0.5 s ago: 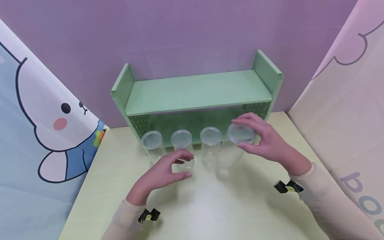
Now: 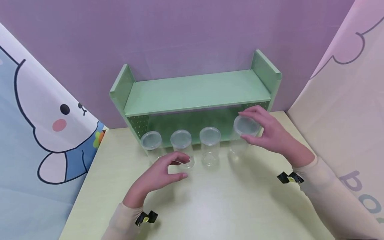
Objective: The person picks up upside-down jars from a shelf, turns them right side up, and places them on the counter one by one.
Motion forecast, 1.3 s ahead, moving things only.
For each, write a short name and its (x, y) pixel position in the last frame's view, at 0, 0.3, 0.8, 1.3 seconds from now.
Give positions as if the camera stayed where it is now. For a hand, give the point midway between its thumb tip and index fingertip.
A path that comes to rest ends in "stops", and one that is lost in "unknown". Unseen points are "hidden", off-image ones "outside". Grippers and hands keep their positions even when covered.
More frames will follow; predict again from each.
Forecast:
right hand: (241, 127) (241, 125) (238, 130) (236, 134)

